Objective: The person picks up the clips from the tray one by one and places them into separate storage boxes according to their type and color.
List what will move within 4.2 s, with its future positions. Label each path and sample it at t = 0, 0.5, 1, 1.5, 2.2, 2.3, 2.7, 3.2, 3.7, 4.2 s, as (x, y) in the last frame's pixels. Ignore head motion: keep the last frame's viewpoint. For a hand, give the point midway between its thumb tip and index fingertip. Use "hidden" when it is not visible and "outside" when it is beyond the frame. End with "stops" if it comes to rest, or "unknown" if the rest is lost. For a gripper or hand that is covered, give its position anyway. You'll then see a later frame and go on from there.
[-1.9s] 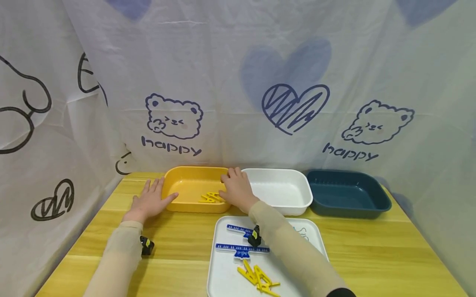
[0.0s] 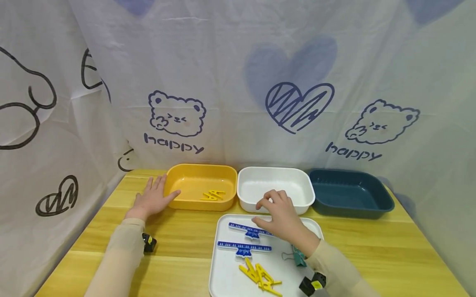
yellow clothespin: (263, 273) (263, 273) (263, 273) (263, 273) (263, 273) (263, 273) (262, 268) (265, 260) (260, 249) (247, 236)
right hand: (252, 213) (259, 226) (259, 242) (260, 265) (260, 276) (260, 276) (261, 270) (266, 259) (262, 250) (249, 238)

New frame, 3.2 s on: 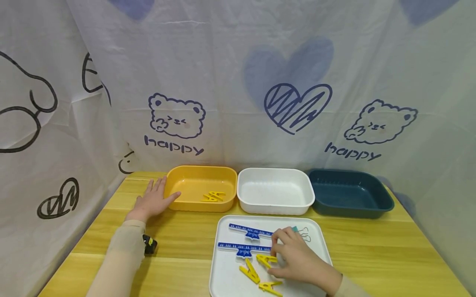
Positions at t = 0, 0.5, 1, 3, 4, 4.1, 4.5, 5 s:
yellow clothespin: (266, 261) (260, 250) (248, 237) (215, 193) (215, 184) stops
right hand: (266, 260) (262, 251) (249, 239) (215, 194) (218, 184) stops

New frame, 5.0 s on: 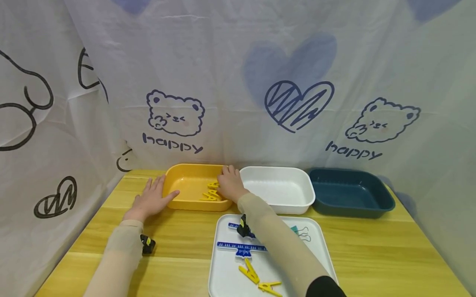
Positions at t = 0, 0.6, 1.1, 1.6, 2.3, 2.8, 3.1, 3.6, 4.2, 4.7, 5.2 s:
right hand: (218, 183) (220, 181) (220, 182) (220, 182) (221, 182) (218, 180) (216, 178) (223, 178) (226, 181) (233, 189) (245, 197)

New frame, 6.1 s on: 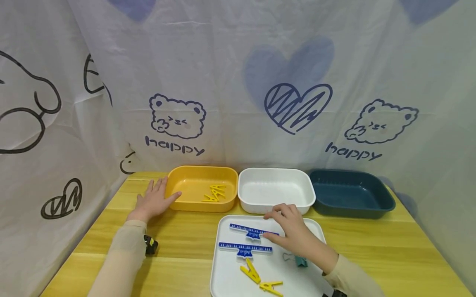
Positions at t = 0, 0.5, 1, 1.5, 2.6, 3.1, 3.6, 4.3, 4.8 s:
yellow clothespin: (270, 287) (270, 287) (270, 287) (270, 287) (269, 278) (269, 270) (258, 255) (235, 230) (216, 215)
right hand: (260, 223) (260, 240) (262, 263) (261, 276) (270, 272) (269, 265) (258, 250) (235, 227) (218, 212)

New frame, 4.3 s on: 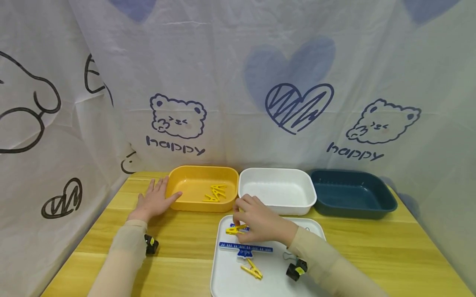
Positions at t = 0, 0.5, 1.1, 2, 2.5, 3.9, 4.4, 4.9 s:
yellow clothespin: (236, 230) (217, 216) (208, 198) (199, 189) (198, 190) (200, 194) stops
right hand: (236, 227) (218, 212) (208, 197) (200, 190) (200, 190) (202, 191) (202, 186) (208, 186)

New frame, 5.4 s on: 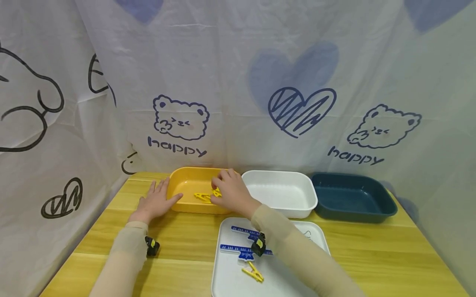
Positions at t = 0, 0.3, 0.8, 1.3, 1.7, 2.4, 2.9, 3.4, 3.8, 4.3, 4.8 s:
right hand: (213, 191) (217, 196) (226, 204) (238, 215) (245, 224) (252, 241) (255, 258) (253, 272) (255, 272) (258, 269) (263, 262)

